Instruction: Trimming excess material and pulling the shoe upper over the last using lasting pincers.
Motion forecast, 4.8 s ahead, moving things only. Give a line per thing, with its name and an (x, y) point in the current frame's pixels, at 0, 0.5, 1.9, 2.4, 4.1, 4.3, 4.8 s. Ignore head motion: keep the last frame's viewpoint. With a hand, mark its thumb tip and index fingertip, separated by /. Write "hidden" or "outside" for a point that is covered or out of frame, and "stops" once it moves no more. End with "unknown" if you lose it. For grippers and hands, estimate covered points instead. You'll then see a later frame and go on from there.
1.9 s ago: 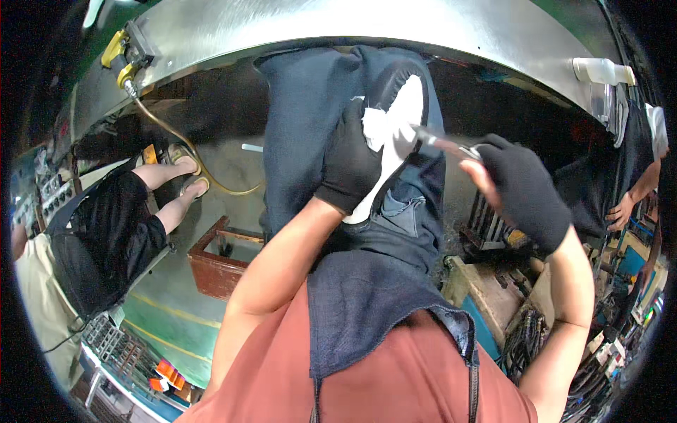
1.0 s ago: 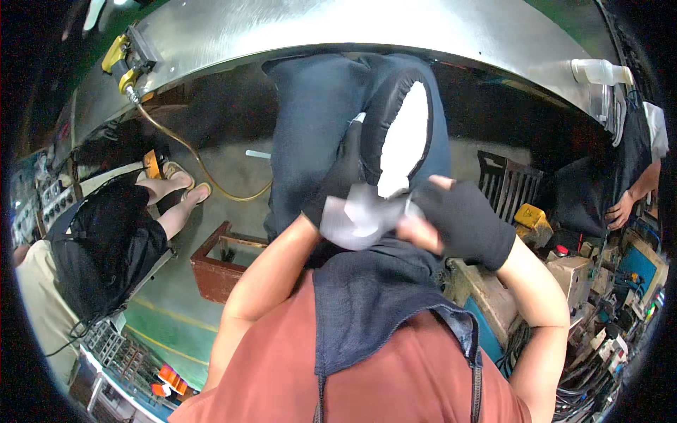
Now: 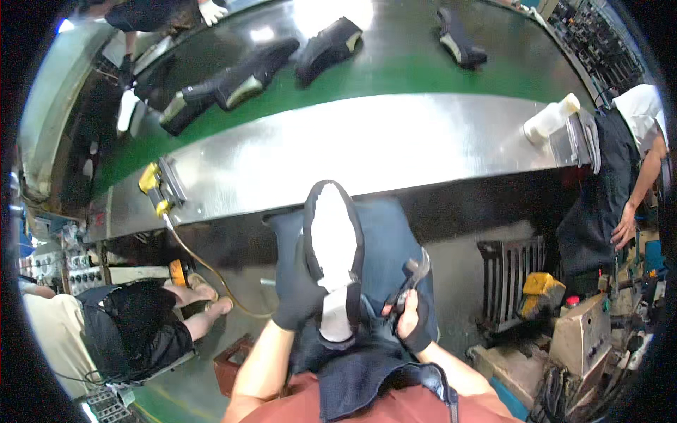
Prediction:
metal lasting pincers: (410, 281) (400, 272) (418, 243) (410, 234) (350, 274) (349, 298) (377, 367)
black shoe on last with white insole: (334, 259) (421, 31) stops
black shoe on last with white insole: (328, 50) (328, 50) (377, 56) (330, 155) (317, 285) (314, 295) (348, 324)
left hand: (347, 266)/(314, 221) (382, 192)/(385, 177) (370, 87)/(360, 71) (341, 176)/(335, 143) (310, 241)/(330, 237) (273, 264)/(329, 260) (310, 275)/(343, 265)
right hand: (409, 291)/(391, 302) (404, 280)/(384, 294) (408, 266)/(393, 278) (408, 233)/(398, 229) (351, 298)/(355, 309) (342, 321)/(343, 322) (369, 367)/(363, 347)

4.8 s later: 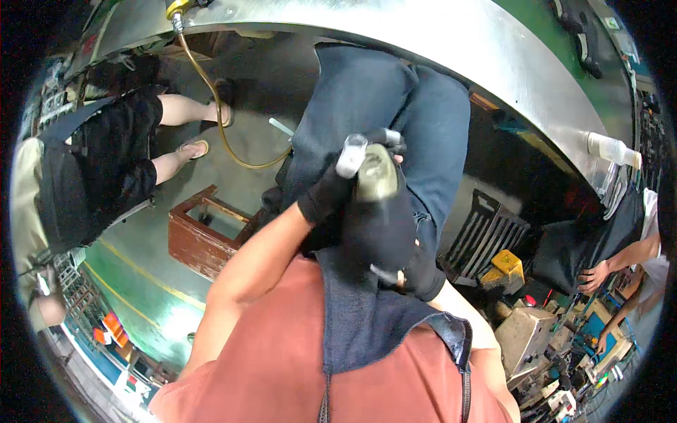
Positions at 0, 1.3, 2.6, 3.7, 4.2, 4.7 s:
metal lasting pincers: (387, 276) (442, 145) (346, 282) (432, 200) (426, 187) (433, 187)
black shoe on last with white insole: (378, 211) (388, 155) (403, 156) (424, 162) (414, 140) (408, 151)
left hand: (361, 132)/(398, 138) (382, 143)/(370, 106) (380, 213)/(358, 167) (392, 205)/(383, 153) (393, 161)/(374, 121) (388, 166)/(391, 139)
right hand: (377, 274)/(379, 246) (455, 172)/(475, 181) (376, 277)/(392, 257) (445, 217)/(450, 221) (438, 204)/(455, 207) (442, 211)/(447, 215)

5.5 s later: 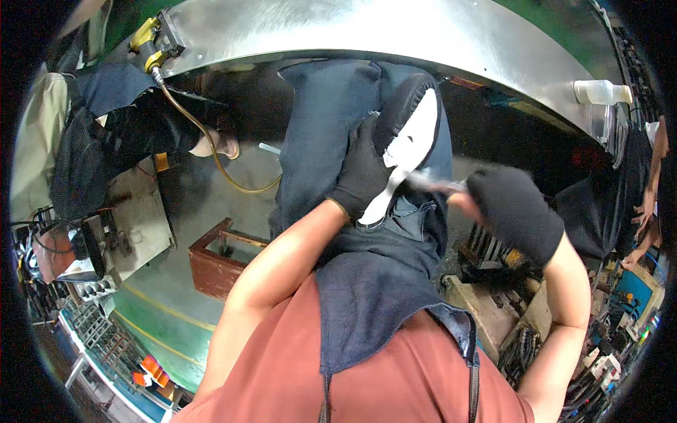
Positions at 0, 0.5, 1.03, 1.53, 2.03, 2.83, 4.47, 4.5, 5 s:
metal lasting pincers: (432, 184) (424, 161) (389, 181) (394, 183) (418, 189) (441, 185) (443, 180) (444, 180) (407, 134)
black shoe on last with white insole: (402, 146) (400, 151) (400, 143) (398, 150) (391, 153) outside stops
black shoe on last with white insole: hidden hidden hidden hidden hidden outside (309, 124) (323, 124) (372, 130)
left hand: (401, 153)/(372, 114) (378, 166)/(380, 138) (397, 159)/(386, 117) (403, 193)/(384, 125) (396, 194)/(373, 126) (450, 91)/(455, 66) (289, 106)/(280, 69) (307, 112)/(301, 73) (380, 54)/(409, 81)
right hand: (461, 206)/(482, 198) (435, 176)/(452, 191) (433, 194)/(446, 180) (416, 203)/(434, 192) (420, 204)/(425, 210) (446, 193)/(417, 204) (454, 186)/(420, 211) (455, 184)/(421, 210) (427, 144)/(402, 162)

